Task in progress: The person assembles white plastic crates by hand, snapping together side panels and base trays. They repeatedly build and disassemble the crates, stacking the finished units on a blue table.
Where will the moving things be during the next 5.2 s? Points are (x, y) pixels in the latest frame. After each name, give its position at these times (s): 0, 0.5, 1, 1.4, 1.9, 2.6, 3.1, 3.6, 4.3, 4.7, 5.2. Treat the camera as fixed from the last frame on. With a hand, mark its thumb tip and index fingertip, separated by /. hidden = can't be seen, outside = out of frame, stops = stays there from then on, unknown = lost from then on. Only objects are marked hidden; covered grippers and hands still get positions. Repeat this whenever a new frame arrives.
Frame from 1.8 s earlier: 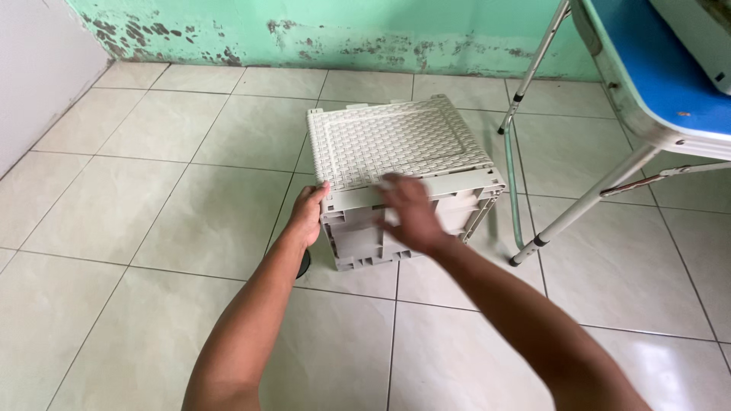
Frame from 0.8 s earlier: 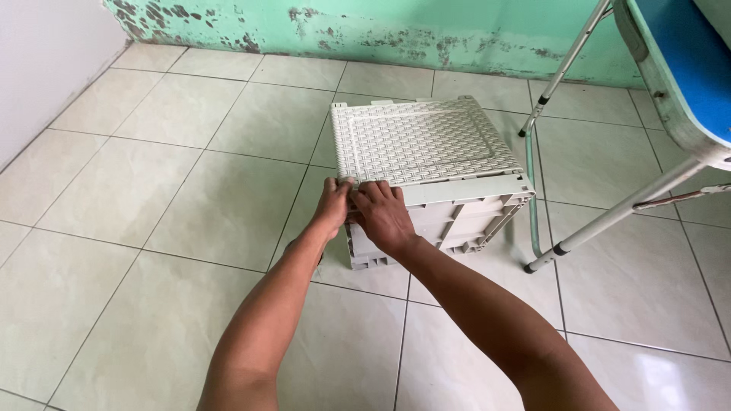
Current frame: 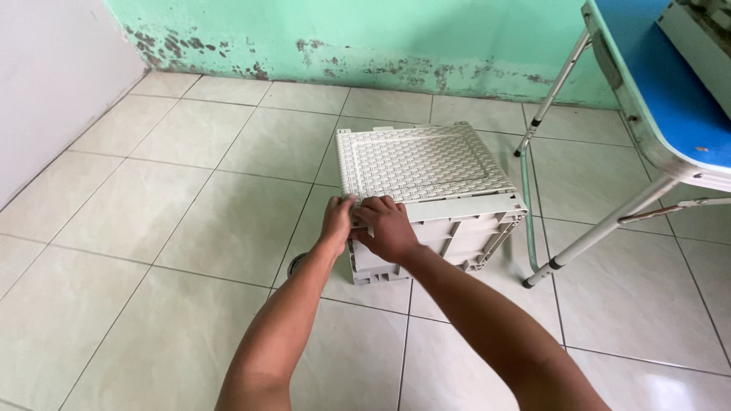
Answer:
left hand: (350, 195)/(350, 202) (354, 208)/(357, 207) (358, 209)/(363, 203) (359, 215)/(361, 204) (361, 215)/(361, 203) (348, 200)/(350, 203) (354, 195)/(353, 201) (353, 193)/(354, 201) (351, 193)/(351, 201) (350, 192)/(351, 199) (360, 193)/(354, 196)
right hand: (360, 236)/(357, 214) (373, 214)/(364, 203) (361, 214)/(352, 198) (345, 203)/(348, 162) (343, 196)/(352, 166) (356, 251)/(360, 224) (355, 248)/(358, 226) (353, 246)/(356, 224) (353, 246)/(358, 228) (353, 248)/(358, 226) (488, 191)/(517, 188)

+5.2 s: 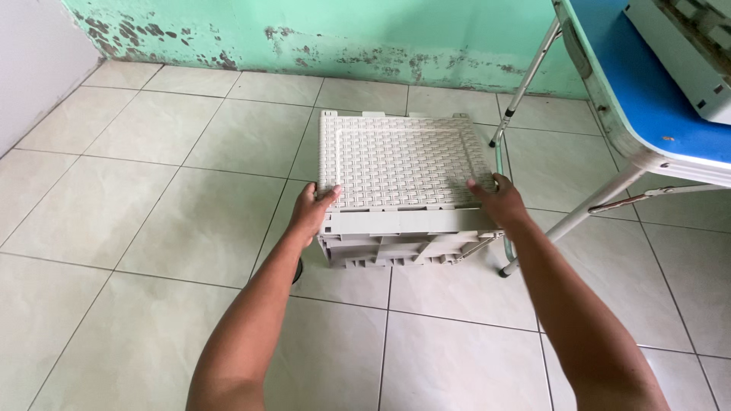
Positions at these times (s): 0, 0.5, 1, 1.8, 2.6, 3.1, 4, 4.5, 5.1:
white woven-pattern side panel: (402, 161) (410, 140) (406, 166) (393, 177) (388, 233) (389, 241) (394, 244) (400, 244) (380, 211)
white plastic base tray: (409, 240) (403, 220) (397, 240) (382, 245) (388, 277) (397, 208) stops
left hand: (338, 187)/(333, 190) (332, 180)/(319, 178) (339, 209)/(321, 197) (326, 223)/(310, 215) (330, 266)/(316, 258) (333, 256)/(318, 250) (336, 253)/(320, 245) (338, 251)/(323, 241) (324, 226)/(306, 213)
right hand: (467, 181)/(495, 177) (469, 187)/(488, 188) (463, 207)/(482, 214) (453, 213)/(452, 221) (444, 236)/(459, 229) (437, 266)/(452, 257) (438, 269)/(448, 261) (435, 273)/(449, 273) (436, 236)/(447, 227)

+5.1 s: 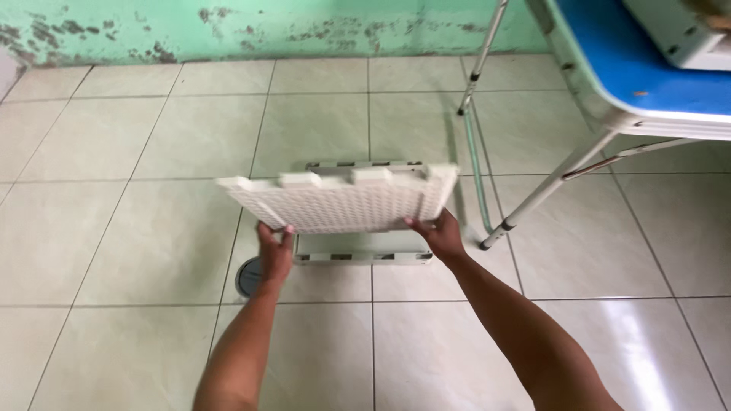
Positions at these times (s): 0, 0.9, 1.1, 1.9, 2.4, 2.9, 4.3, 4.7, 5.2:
white woven-pattern side panel: (345, 203) outside outside outside outside stops
white plastic base tray: (363, 240) (363, 240) (363, 240) (363, 240) (363, 240) (363, 240) (339, 44) outside hidden
left hand: (291, 225)/(269, 213) outside outside outside outside (332, 183)/(321, 165) (236, 123)/(223, 107) outside unknown
right hand: (408, 220)/(419, 207) outside outside outside outside (436, 196)/(447, 167) (453, 79)/(493, 44) outside unknown

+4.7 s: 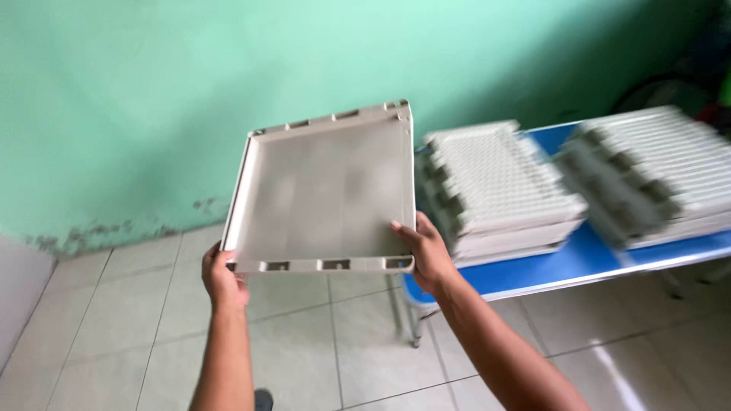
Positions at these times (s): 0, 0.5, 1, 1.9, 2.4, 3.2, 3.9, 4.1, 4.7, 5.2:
white plastic base tray: (324, 192) (480, 33) (493, 82) (461, 159) (481, 139) stops
left hand: (230, 251)/(220, 242) (477, 129)/(409, 142) (445, 136)/(411, 123) (422, 182)/(395, 176) (444, 135)/(390, 122) (525, 117)/(497, 60) outside outside (567, 154)/(542, 105) (455, 171)/(428, 133)
right hand: (395, 222)/(393, 209) (526, 139)/(519, 132) (591, 116)/(583, 142) (534, 169)/(541, 172) (546, 121)/(554, 122) (561, 133)/(569, 86) outside outside (642, 127)/(651, 84) (550, 139)/(566, 105)

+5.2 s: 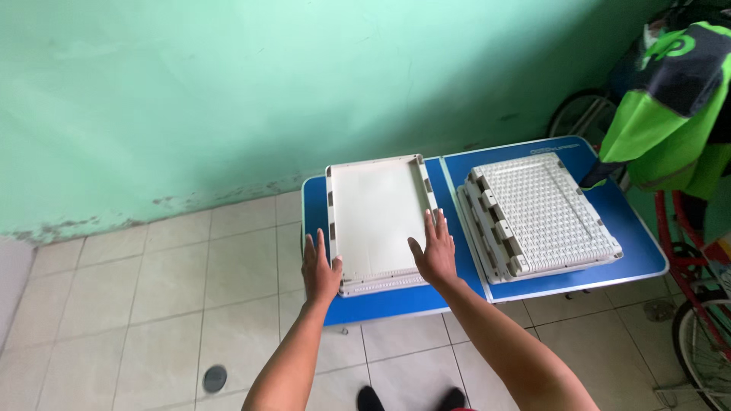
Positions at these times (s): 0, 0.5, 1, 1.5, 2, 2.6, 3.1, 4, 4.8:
white plastic base tray: (380, 219) (380, 219) (373, 216) (357, 209) (250, 255) (183, 300) (231, 331) (263, 326) (267, 324)
left hand: (339, 258)/(317, 230) (346, 259)/(323, 235) (334, 247)/(318, 238) (318, 249)/(308, 243) (220, 290)/(223, 300) (197, 332)/(195, 345) (208, 360)/(209, 362) (235, 356)/(230, 347) (241, 349)/(235, 342)
right hand: (410, 241)/(428, 211) (421, 246)/(438, 217) (430, 247)/(439, 226) (421, 230)/(424, 212) (327, 248)/(323, 229) (229, 325)/(255, 308) (288, 317)/(298, 297) (293, 338)/(302, 326) (299, 349)/(307, 328)

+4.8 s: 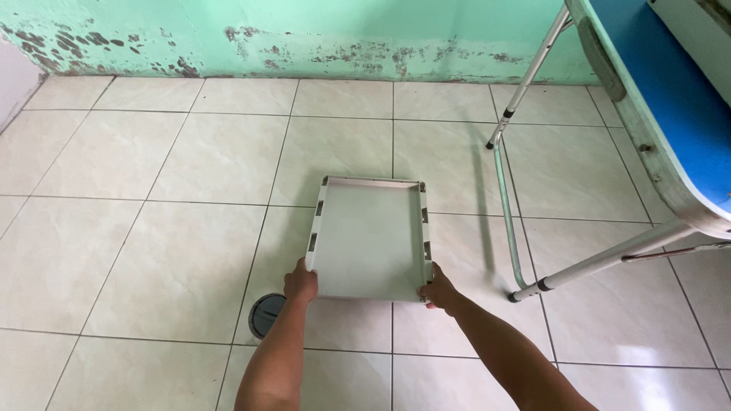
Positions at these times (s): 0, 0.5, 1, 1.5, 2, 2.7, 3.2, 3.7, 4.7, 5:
white woven-pattern side panel: outside outside outside outside outside outside outside outside (427, 85) (406, 107)
left hand: (315, 272)/(305, 259) (319, 284)/(308, 259) (467, 182)/(464, 154) outside outside outside outside outside (251, 183)/(291, 155) (272, 211)/(287, 185)
right hand: (419, 292)/(430, 261) (420, 294)/(432, 266) (466, 213)/(485, 168) outside outside outside outside outside (621, 213)/(661, 116) (566, 199)/(584, 115)

